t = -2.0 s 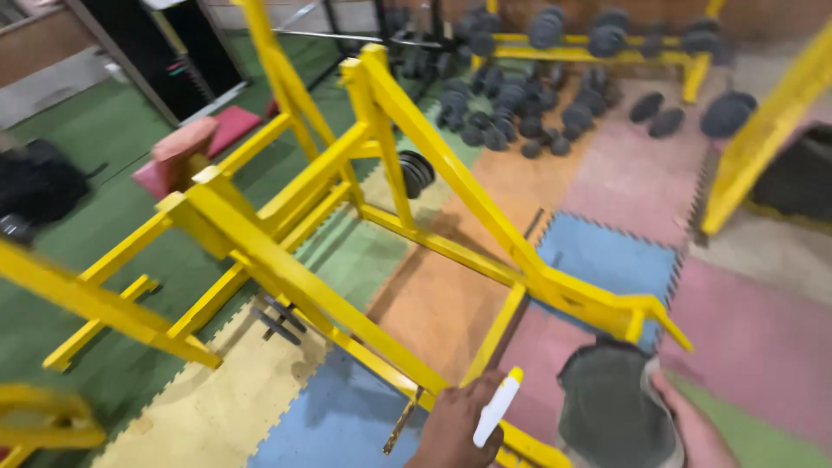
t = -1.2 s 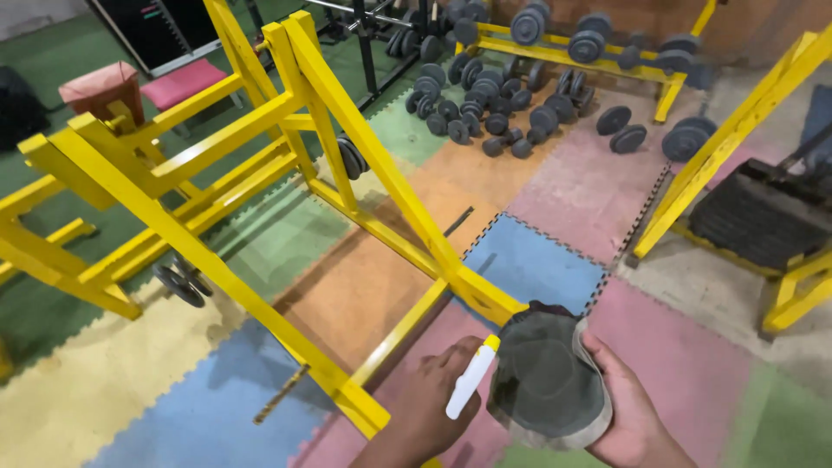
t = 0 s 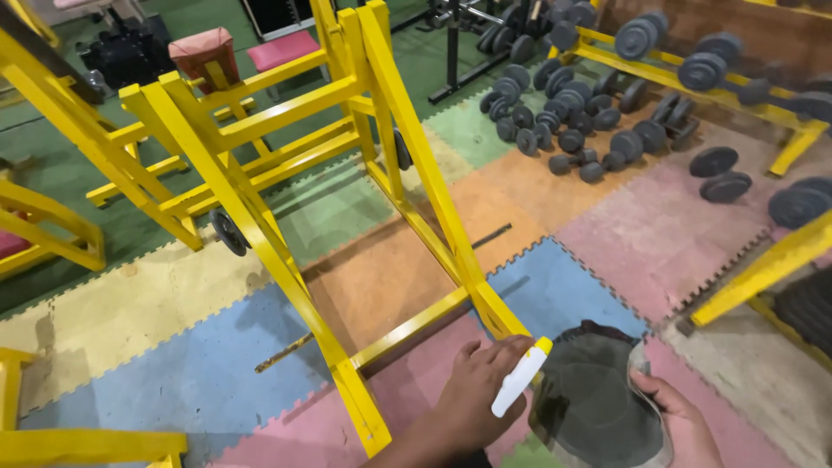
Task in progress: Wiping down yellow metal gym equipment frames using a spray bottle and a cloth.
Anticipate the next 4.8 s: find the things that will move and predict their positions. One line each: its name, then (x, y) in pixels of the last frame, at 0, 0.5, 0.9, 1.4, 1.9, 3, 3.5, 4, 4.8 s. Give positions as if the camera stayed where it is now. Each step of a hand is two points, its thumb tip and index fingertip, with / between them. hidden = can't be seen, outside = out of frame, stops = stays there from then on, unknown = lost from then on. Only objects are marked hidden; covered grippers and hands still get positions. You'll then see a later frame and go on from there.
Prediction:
green spray bottle with white and yellow nozzle: (519, 378) (442, 321) (355, 305) (322, 254) (313, 191) (258, 131) (223, 163) (218, 115) (223, 108)
round gray cleaning cloth: (599, 396) (509, 319) (425, 293) (386, 247) (374, 196) (338, 165) (314, 177) (306, 128) (331, 115)
left hand: (516, 401)/(533, 348) (447, 333)/(451, 290) (367, 315)/(358, 274) (335, 268)/(316, 228) (326, 201)/(307, 171) (267, 135)/(261, 120) (227, 161)/(225, 147) (225, 112)/(215, 98) (230, 109)/(215, 93)
right hand: (640, 385)/(616, 380) (535, 300)/(515, 300) (443, 270)/(427, 278) (400, 226)/(388, 233) (387, 172)/(375, 181) (354, 147)/(347, 153) (328, 162)/(324, 168) (313, 114)/(307, 121) (326, 128)/(322, 107)

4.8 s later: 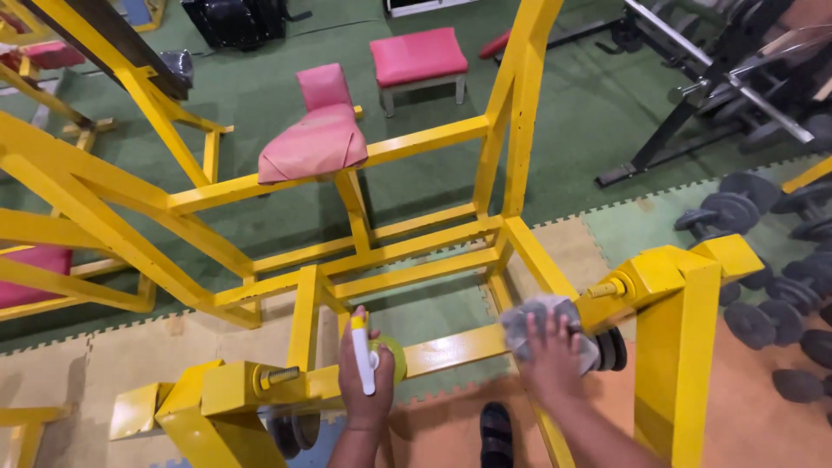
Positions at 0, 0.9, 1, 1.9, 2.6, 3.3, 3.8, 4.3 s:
green spray bottle with white and yellow nozzle: (368, 354) (377, 351) (376, 351) (370, 359) (358, 363) (327, 417) (328, 464) (324, 465)
round gray cleaning cloth: (547, 333) (499, 342) (476, 347) (483, 351) (521, 354) hidden hidden (509, 331)
left hand: (380, 352)/(361, 311) (387, 347)/(364, 310) (387, 347)/(364, 312) (383, 353)/(356, 326) (373, 362)/(344, 326) (341, 420)/(303, 388) (341, 467)/(304, 443) outside/(300, 448)
right hand: (530, 354)/(532, 308) (487, 379)/(473, 338) (463, 393)/(455, 345) (473, 379)/(457, 347) (515, 351)/(516, 340) unknown

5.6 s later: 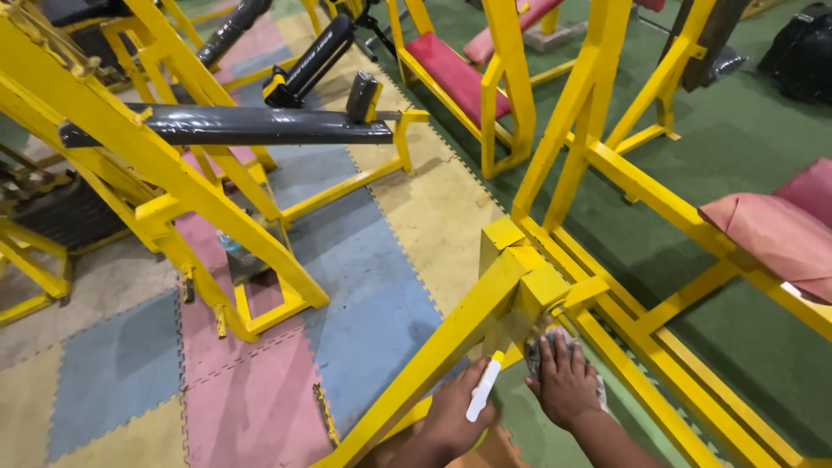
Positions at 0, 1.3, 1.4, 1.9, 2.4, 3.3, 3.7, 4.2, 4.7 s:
green spray bottle with white and yellow nozzle: (482, 389) (494, 386) (488, 386) (488, 386) (486, 383) (512, 388) (557, 356) (574, 359) (534, 366)
round gray cleaning cloth: (562, 364) outside (629, 446) (567, 367) (575, 384) (584, 425) outside outside (601, 425)
left hand: (487, 405)/(486, 360) (496, 404)/(506, 358) (491, 405)/(499, 358) (492, 402)/(496, 357) (489, 400)/(495, 356) (515, 403)/(530, 357) (576, 368)/(575, 326) (587, 371)/(607, 336) (551, 376)/(560, 337)
right hand: (527, 378)/(546, 337) (651, 452)/outside (627, 416)/(615, 431) (537, 393)/(540, 364) (548, 405)/(552, 362) (571, 444)/(603, 414) outside outside (559, 438)/(571, 393)

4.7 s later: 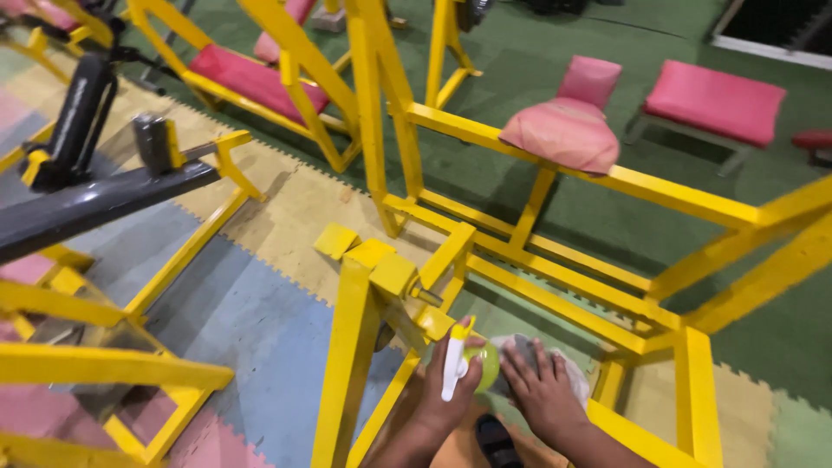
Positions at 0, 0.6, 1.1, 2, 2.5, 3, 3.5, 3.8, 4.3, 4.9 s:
green spray bottle with white and yellow nozzle: (459, 364) (390, 419) (386, 436) (368, 449) (379, 426) (352, 440) (332, 458) (347, 425) (367, 378) (387, 366)
round gray cleaning cloth: (538, 371) (486, 336) (457, 337) (380, 269) (423, 256) (419, 261) (393, 268) (396, 274) (424, 272) (428, 301)
left hand: (477, 365)/(469, 323) (405, 415)/(388, 380) (402, 434)/(394, 399) (385, 446)/(360, 408) (392, 429)/(371, 390) (368, 445)/(343, 395) (352, 465)/(328, 412) (362, 426)/(339, 378) (382, 384)/(361, 341) (403, 369)/(378, 337)
right hand: (512, 400)/(503, 357) (481, 373)/(449, 354) (465, 353)/(454, 336) (376, 252)/(404, 252) (402, 274)/(406, 246) (405, 266)/(424, 244) (392, 259)/(416, 265) (391, 264)/(389, 259) (430, 256)/(420, 267) (427, 281)/(412, 282)

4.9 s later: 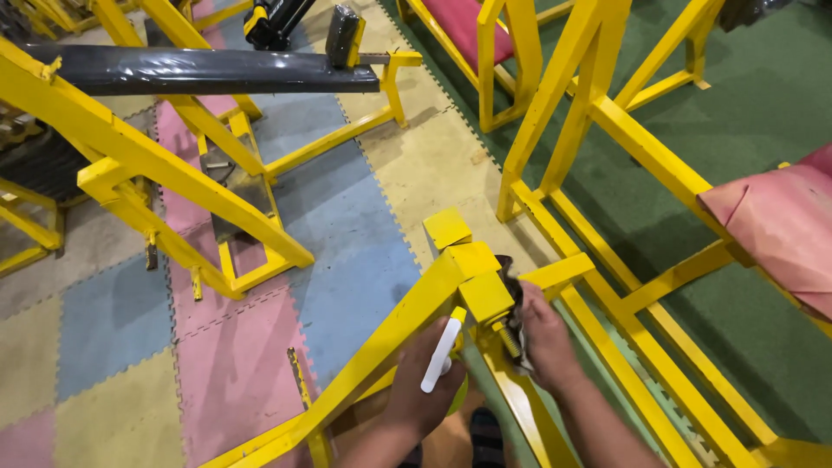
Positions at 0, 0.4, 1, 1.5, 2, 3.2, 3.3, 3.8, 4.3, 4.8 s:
green spray bottle with white and yellow nozzle: (442, 355) (449, 357) (452, 354) (447, 356) (442, 359) (422, 378) (424, 380) (455, 384) (466, 375) (437, 370)
round gray cleaning cloth: (514, 316) (514, 347) (516, 342) (513, 270) (524, 292) (544, 329) (537, 330) (539, 378) (545, 402) (549, 312)
left hand: (455, 367)/(448, 323) (459, 367)/(454, 326) (464, 370)/(462, 321) (455, 373)/(457, 325) (450, 378)/(450, 330) (431, 393)/(426, 345) (435, 393)/(432, 346) (458, 399)/(466, 341) (463, 396)/(469, 356) (441, 391)/(442, 343)
right hand: (524, 297)/(507, 288) (513, 320)/(505, 325) (533, 299)/(517, 296) (497, 293)/(493, 279) (498, 348)/(488, 322) (511, 363)/(504, 326) (510, 368)/(504, 338) (496, 406)/(492, 399) (494, 425)/(488, 413) (507, 353)/(497, 309)

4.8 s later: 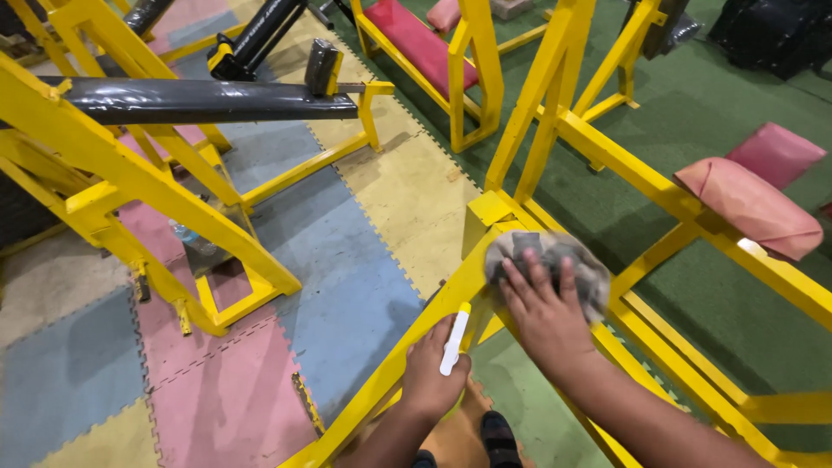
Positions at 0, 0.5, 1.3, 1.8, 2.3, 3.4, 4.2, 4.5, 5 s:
round gray cleaning cloth: (549, 270) (529, 301) (538, 252) (534, 302) (508, 373) (511, 319) (531, 293) (591, 237) (509, 237)
right hand: (518, 314)/(503, 276) (519, 325)/(505, 294) (519, 304)/(505, 275) (509, 321)/(503, 301) (521, 353)/(507, 347) (536, 307)/(531, 297) (559, 278)/(548, 279) (591, 254)/(587, 255) (491, 265)/(488, 211)

